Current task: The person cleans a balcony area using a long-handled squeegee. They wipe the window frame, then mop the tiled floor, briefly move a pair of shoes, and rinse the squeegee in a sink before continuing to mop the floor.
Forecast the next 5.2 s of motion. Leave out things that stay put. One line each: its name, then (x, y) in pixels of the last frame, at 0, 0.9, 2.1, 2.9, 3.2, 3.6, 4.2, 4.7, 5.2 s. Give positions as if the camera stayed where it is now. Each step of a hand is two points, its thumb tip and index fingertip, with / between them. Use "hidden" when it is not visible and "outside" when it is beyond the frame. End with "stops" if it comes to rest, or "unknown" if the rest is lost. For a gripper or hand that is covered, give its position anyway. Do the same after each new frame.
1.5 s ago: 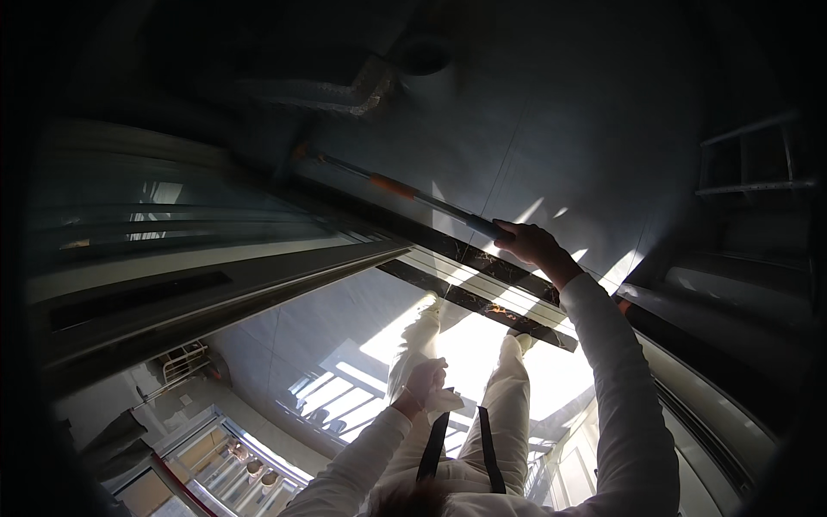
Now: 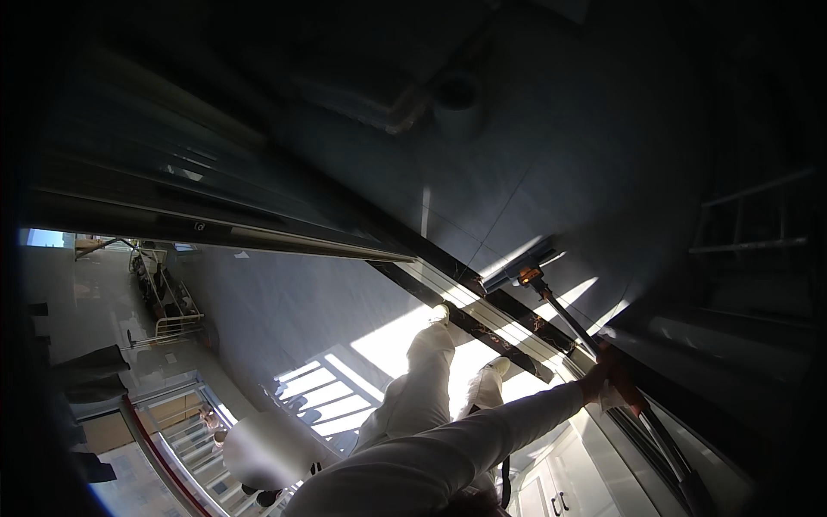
long-handled squeegee mop with orange grip: (607, 364) (565, 311) (617, 435) (622, 374) (568, 437) (508, 456) (512, 437) (388, 435) (515, 415)
crumpled white tissue: (610, 397) hidden (583, 425) (578, 448) (574, 460) (543, 474) (566, 446) (467, 446) (370, 421)
left hand: (613, 355)/(626, 368) (556, 278)/(554, 287) (597, 402)/(600, 397) (632, 341)/(629, 347) (595, 417)/(592, 420) (566, 432)/(558, 436) (567, 393)/(569, 396) (463, 389)/(469, 396) (366, 390)/(362, 395)

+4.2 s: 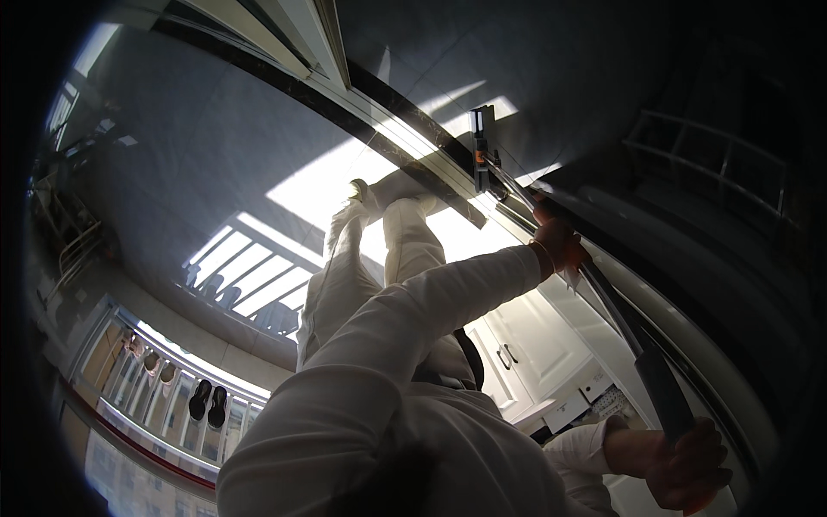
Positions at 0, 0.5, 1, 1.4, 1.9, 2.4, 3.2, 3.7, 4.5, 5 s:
long-handled squeegee mop with orange grip: (571, 248) (480, 246) (588, 218) (609, 317) (570, 406) (573, 394) (557, 407) (469, 284) (441, 241) (503, 346)
crumpled white tissue: (570, 275) (507, 268) (342, 263) (321, 264) (483, 305) (432, 220) (299, 21) (411, 232) (456, 306) (474, 336)
sliding glass door: (295, 32) (295, 32) (295, 32) (295, 32) (295, 32) outside outside outside stops
left hand: (568, 219)/(569, 222) (501, 193)/(506, 203) (333, 221)/(328, 228) (313, 227)/(309, 238) (504, 273)/(498, 278) outside outside (410, 170)/(406, 175) (390, 174)/(397, 172) (483, 293)/(481, 294)

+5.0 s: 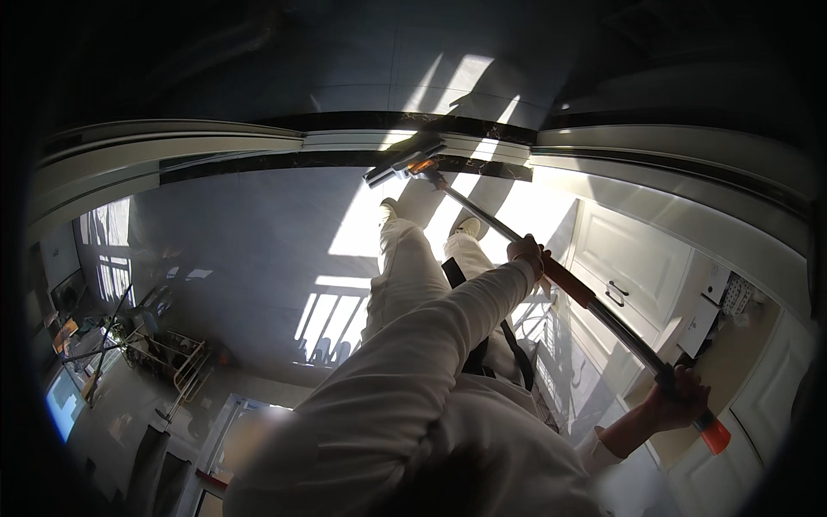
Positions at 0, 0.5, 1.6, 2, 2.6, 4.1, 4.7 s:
long-handled squeegee mop with orange grip: (562, 278) (626, 292) (435, 256) (330, 247) (561, 325) (634, 333) (653, 297)
crumpled white tissue: (545, 284) (603, 294) (404, 244) (337, 229) (534, 311) (492, 313) (421, 269)
left hand: (531, 236)/(531, 238) (597, 248)/(596, 252) (400, 214)/(395, 221) (334, 224)/(331, 228) (527, 273)/(522, 275) (504, 277)/(495, 283) (410, 242)/(408, 251)
right hand: (707, 382)/(690, 398) (729, 397)/(715, 410) (631, 366)/(621, 368) (389, 349)/(410, 348) (663, 431)/(658, 436) (770, 398)/(759, 413) (730, 315)/(724, 324)

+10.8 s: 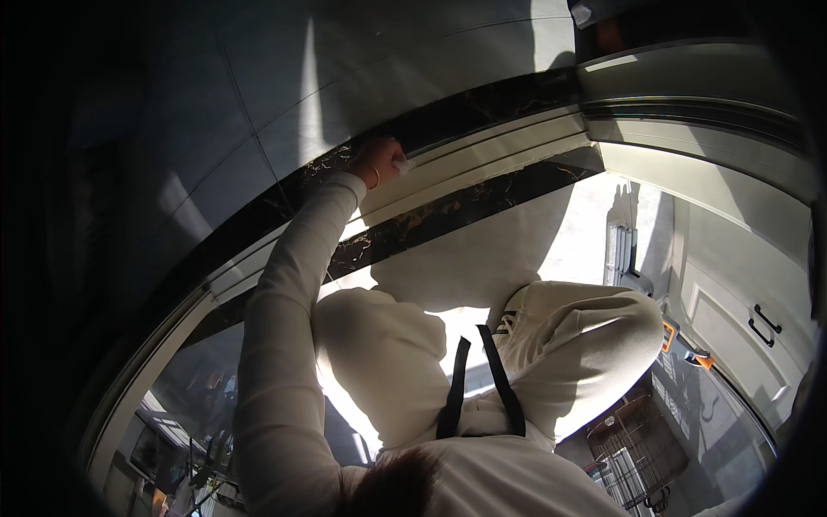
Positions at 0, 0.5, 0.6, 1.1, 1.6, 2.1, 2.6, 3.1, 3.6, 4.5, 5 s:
long-handled squeegee mop with orange grip: hidden hidden hidden (627, 222) (715, 460) outside hidden hidden outside outside outside
crumpled white tissue: (402, 164) (297, 152) (281, 175) (210, 181) (120, 283) hidden hidden hidden hidden hidden hidden
left hand: (400, 169)/(399, 161) (286, 160)/(288, 158) (273, 173)/(274, 172) (210, 181)/(214, 175) (117, 277)/(124, 278) unknown

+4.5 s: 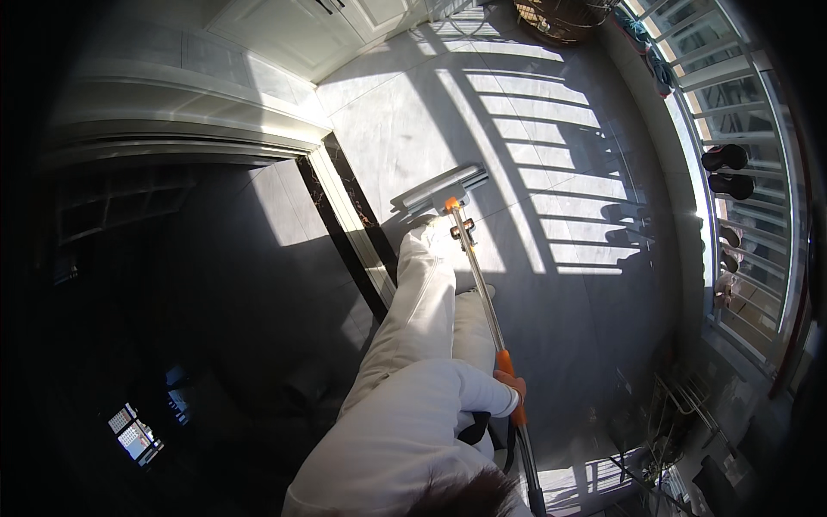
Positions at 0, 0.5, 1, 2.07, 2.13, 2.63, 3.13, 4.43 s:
long-handled squeegee mop with orange grip: (508, 377) (547, 224) (613, 148) (695, 220) (705, 204) (713, 276) (678, 435) (585, 244)
left hand: (515, 373)/(500, 373) (548, 226)/(545, 229) (594, 143)/(586, 149) (685, 221)/(681, 222) (692, 202)/(689, 204) (705, 265)/(698, 264) (681, 436)/(672, 434) (567, 208)/(568, 206)
right hand: (531, 511)/outside (575, 371)/(577, 382) (665, 260)/(665, 246) (710, 325)/(711, 319) (721, 304)/(723, 292) (722, 377)/(722, 371) (682, 506)/(683, 503) (593, 298)/(591, 297)

